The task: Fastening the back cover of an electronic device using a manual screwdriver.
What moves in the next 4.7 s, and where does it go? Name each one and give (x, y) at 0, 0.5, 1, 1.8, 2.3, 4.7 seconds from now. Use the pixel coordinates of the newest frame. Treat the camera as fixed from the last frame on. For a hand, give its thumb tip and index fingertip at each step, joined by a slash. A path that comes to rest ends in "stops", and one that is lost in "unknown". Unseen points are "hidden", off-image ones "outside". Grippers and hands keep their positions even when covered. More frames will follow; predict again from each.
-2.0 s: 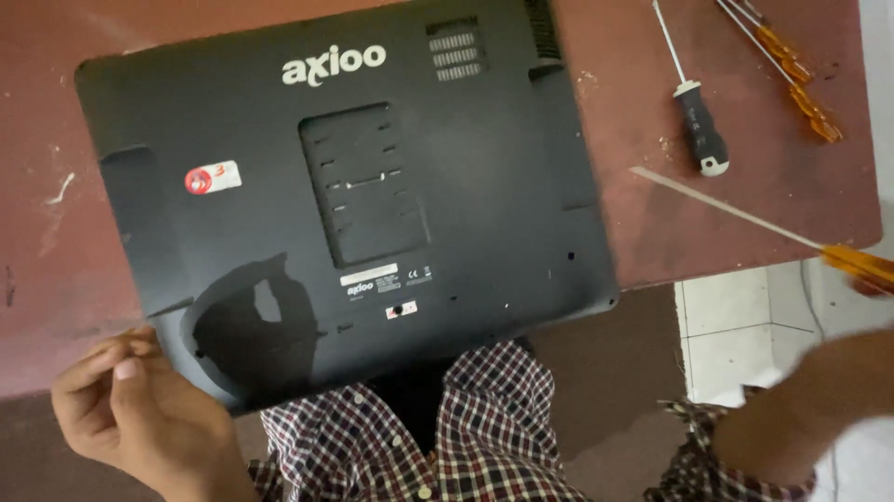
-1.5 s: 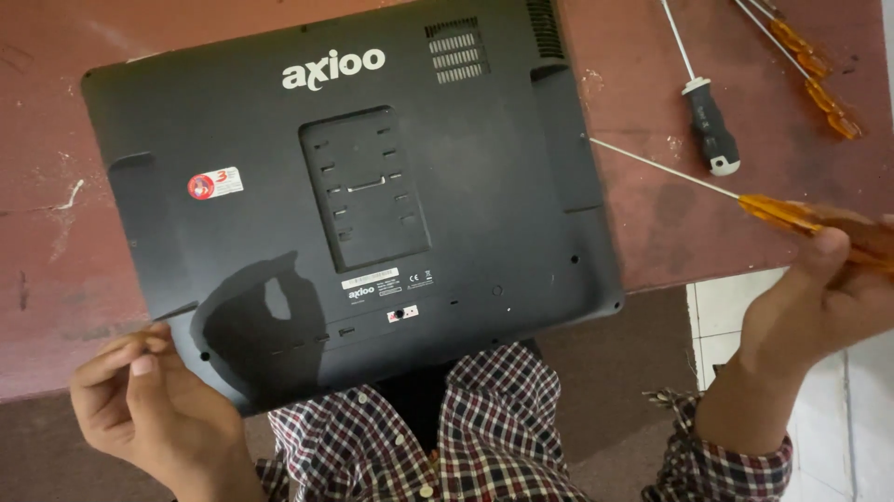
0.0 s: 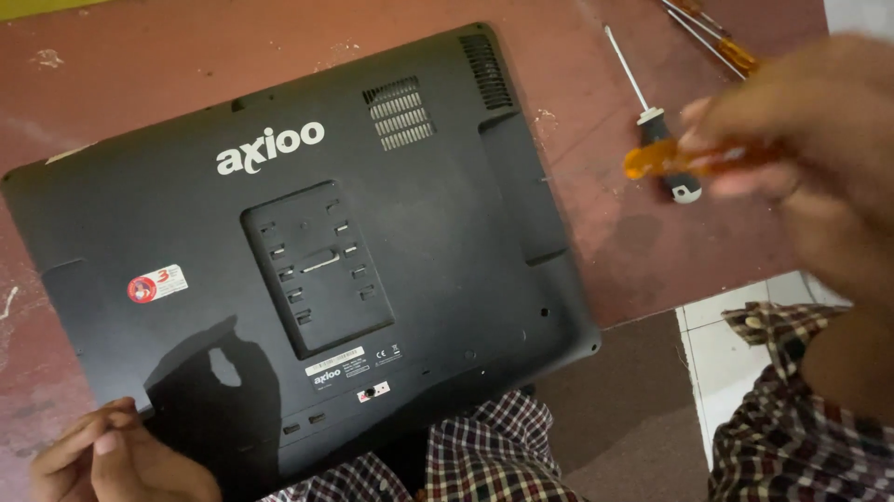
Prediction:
long orange-handled screwdriver: (657, 159) (667, 121) (674, 122) (791, 126) (727, 319) (632, 407)
left hand: (109, 437)/(104, 429) (88, 453)/(81, 449) (90, 466)/(83, 462) (281, 379)/(272, 364) (111, 473)/(109, 479) (156, 461)/(161, 468)
right hand: (717, 167)/(696, 124) (746, 72)/(800, 17) (764, 33)/(798, 88) (743, 234)/(795, 189) (807, 346)/(770, 360) (764, 347)/(782, 338)

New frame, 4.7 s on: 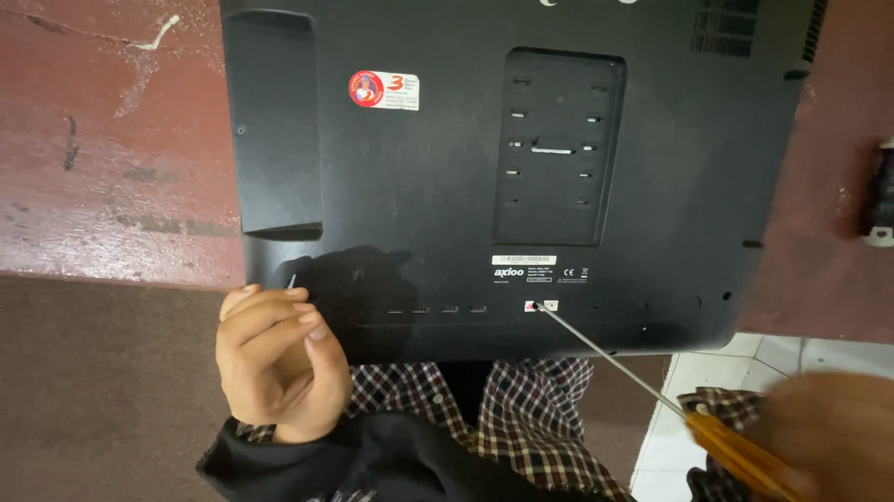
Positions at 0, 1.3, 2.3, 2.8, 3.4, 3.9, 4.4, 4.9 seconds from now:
black Axioo all-in-one computer: (524, 160) (524, 160) (524, 160) (524, 160) (524, 160) (524, 160) (524, 160) (430, 137)
long orange-handled screwdriver: (677, 410) (665, 357) (303, 391) (303, 388) (426, 63) (491, 107) (773, 292) (656, 318)
left hand: (309, 314)/(312, 322) (223, 314)/(210, 324) (202, 322)/(195, 325) (204, 321)/(203, 326) (210, 318)/(216, 321) (253, 333)/(265, 338) (329, 347)/(332, 361) (266, 253)/(281, 275)
right hand: (853, 410)/(871, 409) (813, 437)/(794, 407) (339, 477)/(330, 449) (331, 497)/(354, 452) (514, 32)/(535, 13) (617, 13)/(591, 30) (888, 265)/(848, 237) (737, 252)/(696, 256)

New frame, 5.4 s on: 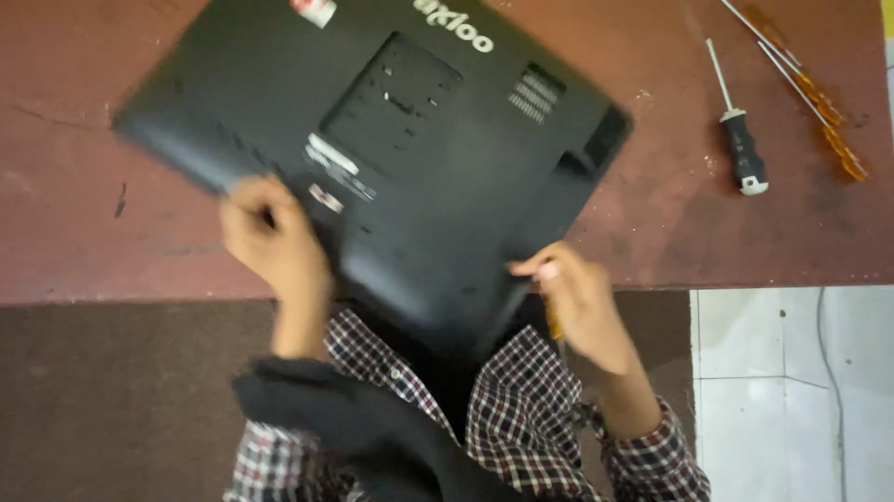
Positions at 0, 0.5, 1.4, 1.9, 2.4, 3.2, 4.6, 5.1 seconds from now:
black Axioo all-in-one computer: (388, 125) (419, 103) (486, 93) (461, 134) (467, 142) (435, 125) stops
long orange-handled screwdriver: (556, 332) (631, 238) (639, 309) (591, 47) (618, 129) (527, 86) (488, 168) (510, 158)
left hand: (276, 187)/(288, 199) (319, 305)/(319, 315) (321, 316)/(324, 319) (329, 322)/(330, 316) (341, 326)/(342, 319) (283, 303)/(283, 294) (319, 329)/(323, 320) (311, 307)/(319, 307)
right hand: (545, 267)/(525, 275) (686, 167)/(658, 172) (689, 248)/(662, 236) (586, 52)/(588, 45) (588, 83)/(592, 86) (531, 93)/(522, 77) (481, 166)/(469, 157) (492, 157)/(488, 152)

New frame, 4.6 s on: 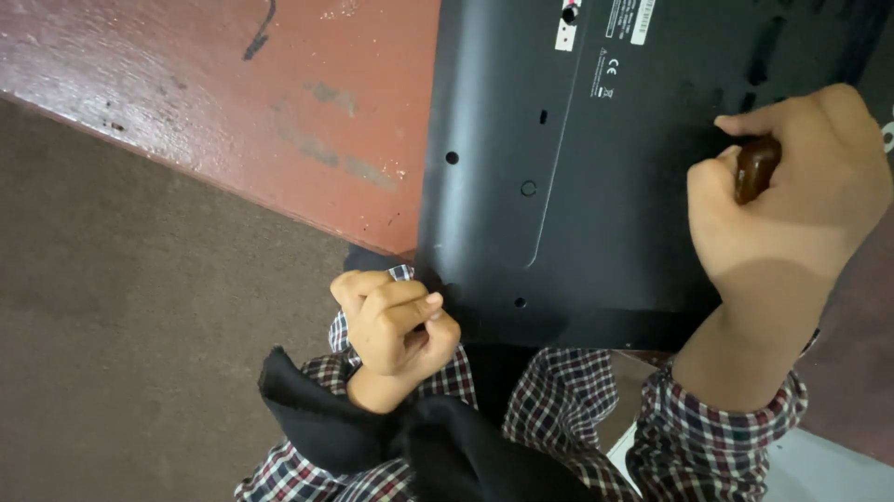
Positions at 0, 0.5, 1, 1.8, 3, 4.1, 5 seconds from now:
long orange-handled screwdriver: (754, 173) (814, 183) (822, 407) outside outside outside (803, 448)
small screw: hidden hidden hidden hidden (536, 379) (561, 356) (527, 317)
left hand: (415, 301)/(431, 306) (425, 295)/(438, 304) (447, 343)/(441, 352) (454, 348)/(451, 342) (527, 372)/(525, 366) (414, 312)/(408, 289) (436, 299)/(431, 278)
right hand: (741, 161)/(733, 140) (776, 160)/(779, 153) outside outside outside (714, 396)/(656, 358) (613, 387)/(581, 344)

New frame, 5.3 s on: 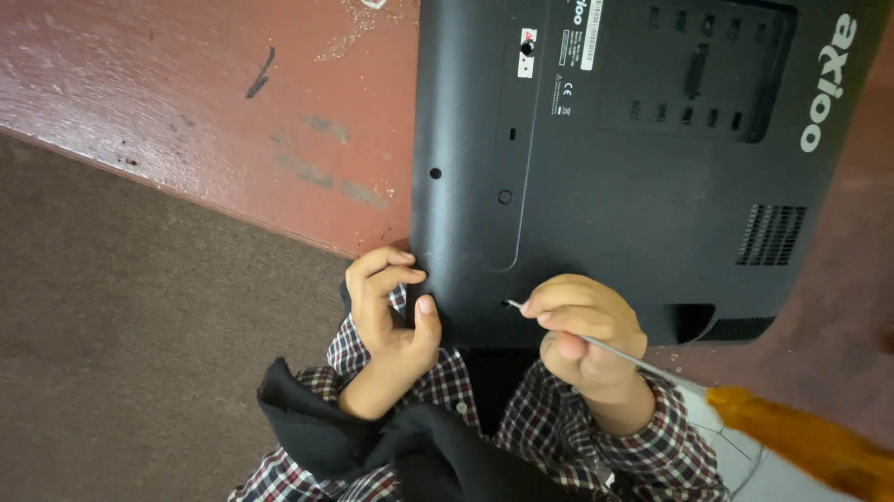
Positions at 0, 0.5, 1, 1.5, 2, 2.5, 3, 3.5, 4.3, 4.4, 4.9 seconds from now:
long orange-handled screwdriver: (712, 396) (636, 385) (631, 384) (600, 402) (609, 382) outside outside outside outside outside outside
left hand: (426, 293)/(421, 276) (420, 293)/(418, 279) (422, 288)/(421, 278) (571, 385)/(563, 360) (520, 338)/(575, 361) (619, 478)/(678, 447) outside/(725, 497) outside outside/(675, 488) outside/(696, 497) outside
right hand: (558, 356)/(537, 319) (513, 322)/(516, 331) (526, 319)/(518, 341) (497, 351)/(538, 342) outside/(833, 472) outside outside outside outside outside outside

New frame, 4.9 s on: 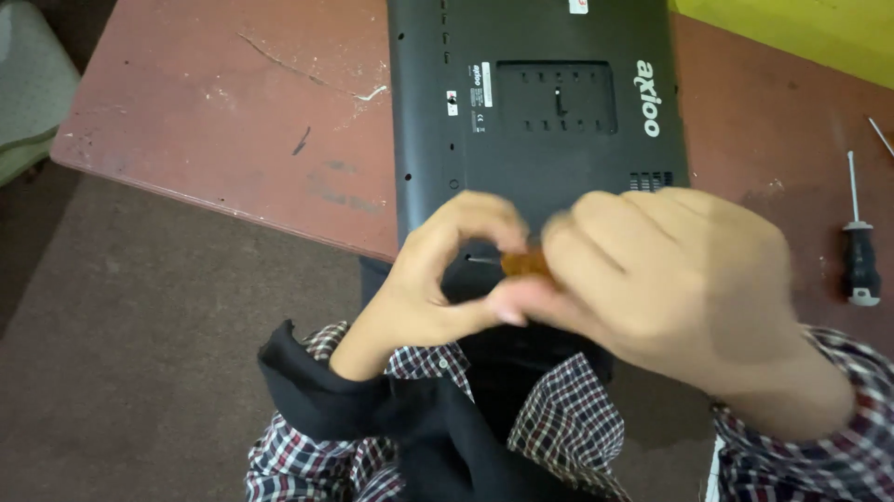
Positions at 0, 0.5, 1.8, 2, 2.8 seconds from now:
long orange-handled screwdriver: (517, 264) (510, 260) (501, 246) (496, 258) (496, 265)
left hand: (522, 311)/(517, 248) (501, 286)/(507, 244) (483, 246)/(496, 239) (485, 236)/(511, 235) (508, 274)/(496, 256)
right hand: (489, 307)/(577, 248) (460, 309)/(589, 285) (546, 276)/(506, 236) (480, 302)/(536, 247) (472, 322)/(557, 273)

